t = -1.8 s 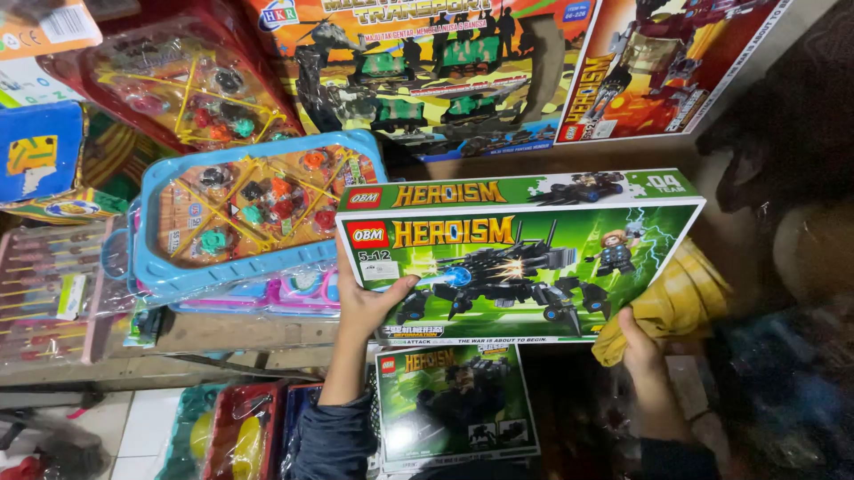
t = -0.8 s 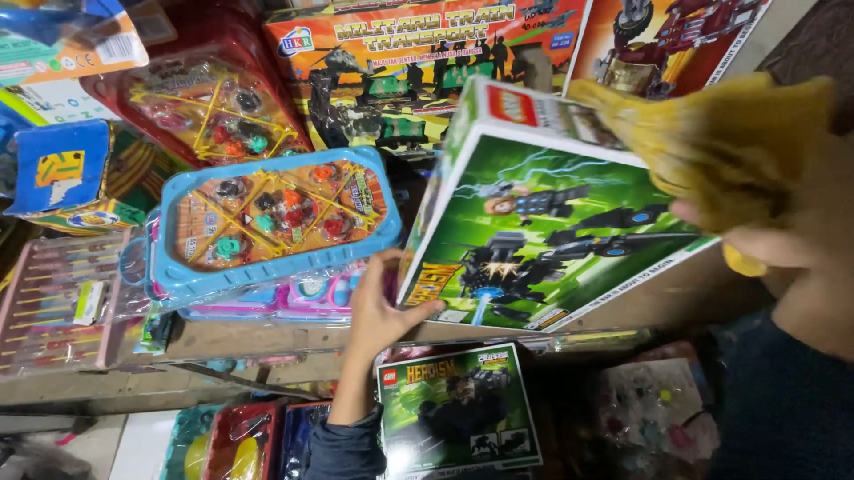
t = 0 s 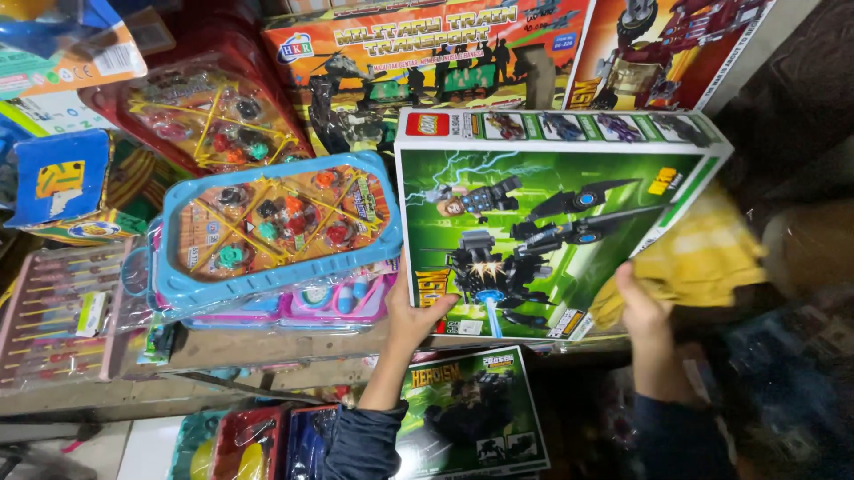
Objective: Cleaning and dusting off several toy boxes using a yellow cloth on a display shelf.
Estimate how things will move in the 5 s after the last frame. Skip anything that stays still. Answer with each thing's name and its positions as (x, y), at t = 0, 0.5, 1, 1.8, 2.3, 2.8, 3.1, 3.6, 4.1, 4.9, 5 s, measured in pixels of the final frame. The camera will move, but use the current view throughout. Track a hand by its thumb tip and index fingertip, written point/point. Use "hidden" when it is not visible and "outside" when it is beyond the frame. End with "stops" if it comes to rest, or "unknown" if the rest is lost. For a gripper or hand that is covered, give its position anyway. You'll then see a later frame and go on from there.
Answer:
yellow cloth: (694, 260) (739, 245) (756, 186) (656, 323) (723, 270) (754, 226) (666, 315) (640, 338) (639, 356) (616, 303) (585, 305)
green Heroism toy box: (540, 233) (545, 241) (550, 236) (552, 241) (555, 243) (549, 240) (555, 241) (550, 240) (527, 282) (491, 278) (482, 277)
left hand: (455, 294)/(414, 244) (469, 301)/(430, 253) (473, 295)/(432, 247) (475, 297)/(445, 256) (474, 298)/(442, 255) (470, 296)/(438, 254) (472, 295)/(445, 255) (468, 292)/(440, 253) (346, 300)/(386, 236) (379, 310)/(351, 263) (371, 306)/(347, 263)
right hand: (626, 268)/(631, 243) (649, 267)/(643, 256) (673, 237)/(676, 208) (599, 324)/(601, 309) (643, 292)/(642, 274) (652, 259)/(657, 249) (606, 310)/(629, 278) (582, 330)/(585, 311) (618, 366)/(673, 324) (582, 327)/(599, 298) (541, 337)/(570, 295)

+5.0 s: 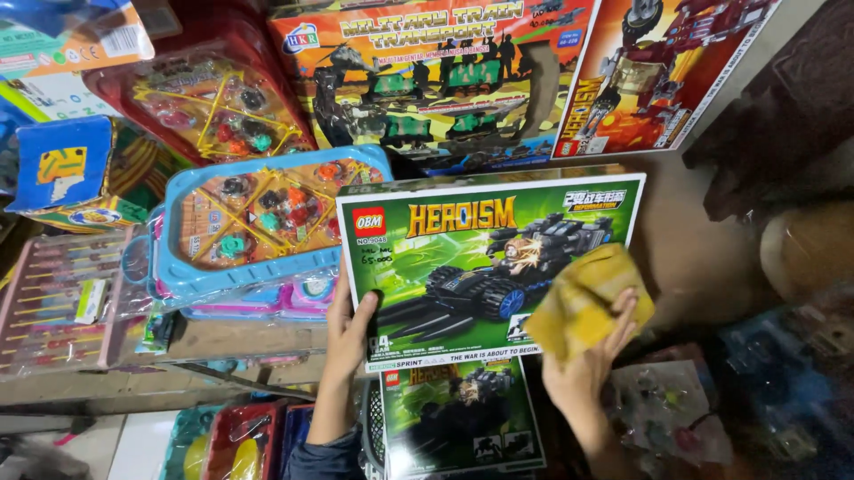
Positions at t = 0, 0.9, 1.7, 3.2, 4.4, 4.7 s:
yellow cloth: (587, 301) (501, 263) (670, 271) (368, 272) (520, 315) (439, 350)
left hand: (377, 296)/(354, 253) (379, 304)/(356, 262) (363, 304)/(344, 263) (371, 293)/(351, 254) (337, 285)/(340, 244) (334, 281)/(338, 240)
right hand: (543, 332)/(573, 291) (473, 309)/(471, 261) (624, 293)/(631, 280) (394, 300)/(336, 278) (461, 371)/(475, 323) (441, 388)/(409, 347)

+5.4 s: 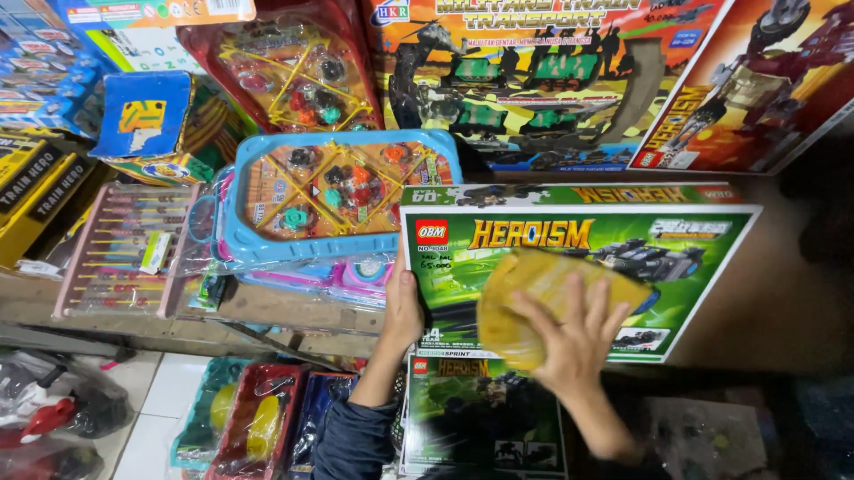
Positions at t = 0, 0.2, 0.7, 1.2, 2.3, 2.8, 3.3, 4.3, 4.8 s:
yellow cloth: (550, 300) (719, 223) (446, 246) (547, 323) (573, 298) (601, 203) (472, 328) (642, 334) (556, 325)
left hand: (404, 273)/(408, 225) (405, 272)/(406, 227) (403, 272)/(417, 241) (409, 275)/(410, 231) (412, 265)/(413, 228) stops
right hand: (521, 331)/(539, 284) (635, 265)/(703, 247) (459, 287)/(458, 241) (511, 355)/(528, 315) (525, 347)/(550, 285) (540, 245)/(560, 196) (454, 365)/(435, 328) (552, 359)/(601, 324) (511, 357)/(574, 317)

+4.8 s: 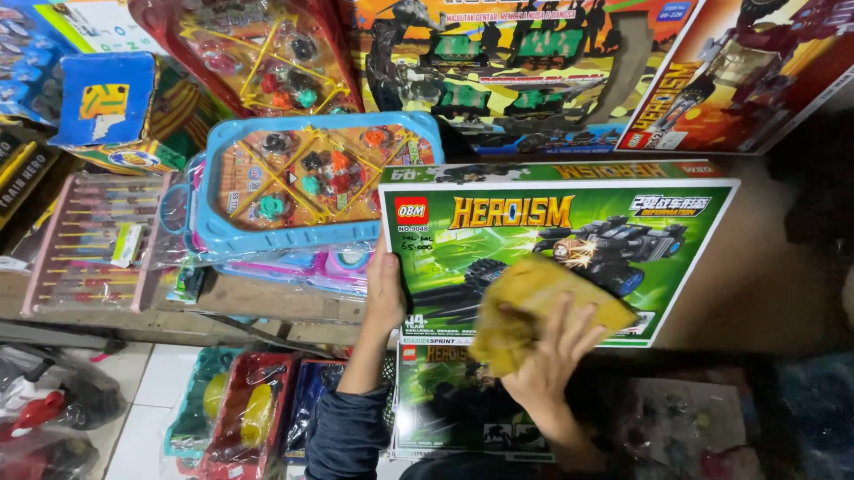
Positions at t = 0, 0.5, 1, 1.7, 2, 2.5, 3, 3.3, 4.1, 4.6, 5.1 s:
yellow cloth: (540, 309) (572, 219) (491, 201) (507, 341) (544, 320) (589, 217) (466, 265) (607, 302) (810, 285) (830, 295) outside
green Heroism toy box: (547, 256) (538, 256) (547, 260) (540, 257) (544, 258) (539, 254) (542, 261) (542, 255) (585, 239) (697, 194) (751, 145)
left hand: (391, 256)/(396, 213) (389, 254)/(390, 215) (392, 253)/(396, 214) (386, 253)/(389, 213) (392, 255)/(395, 215) (390, 255)/(390, 214) (389, 255)/(395, 215) (392, 255)/(395, 212) (400, 266)/(409, 229) (490, 276)/(477, 241) (587, 215)/(562, 197)
right hand: (496, 343)/(558, 301) (511, 270)/(542, 214) (453, 267)/(458, 206) (489, 368)/(509, 317) (493, 355)/(549, 315) (537, 264)/(553, 213) (438, 307)/(450, 258) (562, 322)/(618, 294) (805, 303)/(791, 262) (784, 272)/(781, 241) (847, 182)/outside

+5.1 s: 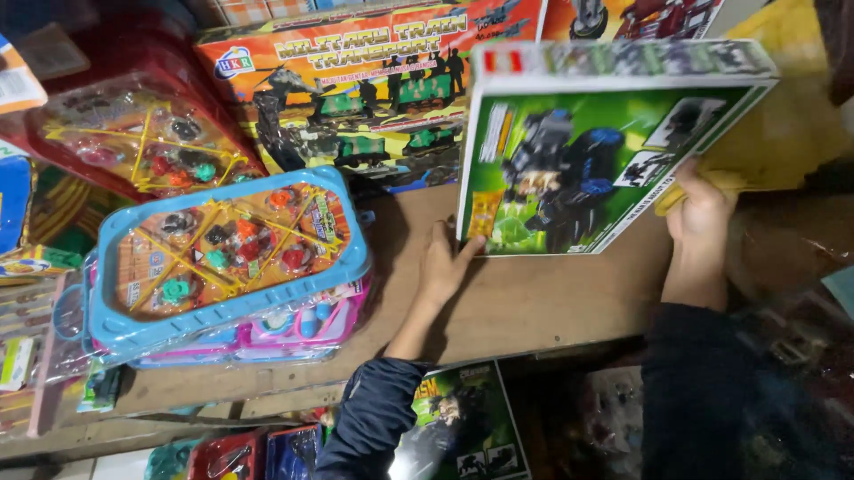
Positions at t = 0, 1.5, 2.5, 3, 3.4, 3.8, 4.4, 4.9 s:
yellow cloth: (767, 113) (697, 142) (534, 193) (367, 233) (407, 276) (526, 425) (535, 415) (614, 439)
green Heroism toy box: (587, 153) (670, 59) (529, 194) stops
green Heroism toy box: (456, 424) (456, 424) (456, 424) (456, 424) (456, 424) (456, 424) (454, 440) (484, 446)
left hand: (479, 237)/(455, 224) (562, 138)/(552, 91) (426, 224)/(426, 193) (56, 397)/(90, 325) (143, 455)/(182, 358) (324, 464)/(356, 416) (365, 436)/(367, 434) (365, 417)/(365, 388)
right hand: (683, 167)/(698, 145) (657, 151)/(662, 144) (517, 206)/(514, 190) (353, 257)/(353, 240) (396, 307)/(400, 285) outside/(512, 464) (522, 432)/(527, 439) (608, 444)/(616, 448)

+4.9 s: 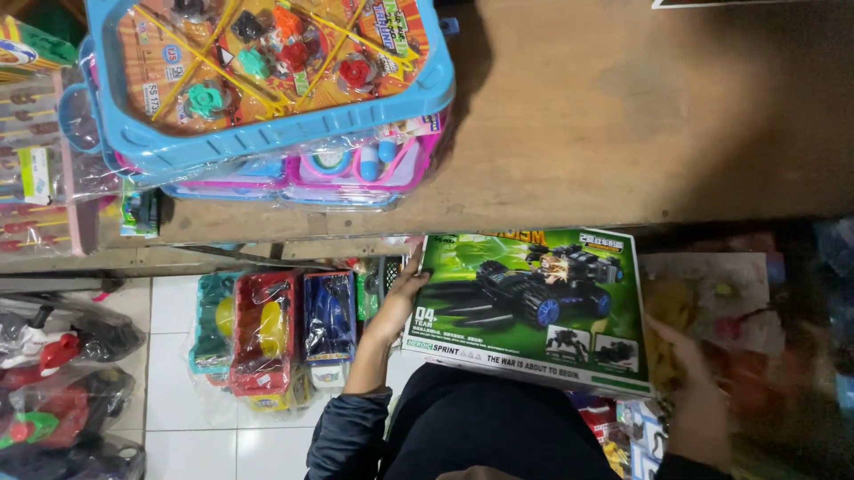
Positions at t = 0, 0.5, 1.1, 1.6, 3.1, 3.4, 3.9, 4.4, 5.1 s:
yellow cloth: (670, 320) (799, 414) (815, 316) (586, 222) (597, 116) (511, 114) (464, 223) (694, 183) (656, 248)
green Heroism toy box: (523, 307) (586, 356) (568, 241) (520, 200) (546, 213) (550, 210) (538, 209) (518, 209) (519, 210)
left hand: (423, 275)/(420, 245) (447, 336)/(445, 292) (402, 268)/(394, 215) (385, 235)/(370, 198) (361, 254)/(370, 189) (356, 279)/(371, 190) (407, 240)/(396, 210) (399, 237)/(376, 194) (399, 238)/(380, 198)
right hand: (665, 324)/(667, 328) (791, 445)/(801, 408) (748, 349)/(767, 319) (548, 280)/(558, 217) (533, 182)/(532, 126) (457, 179)/(447, 119) (474, 279)/(444, 237) (619, 237)/(648, 193) (601, 288)/(632, 249)

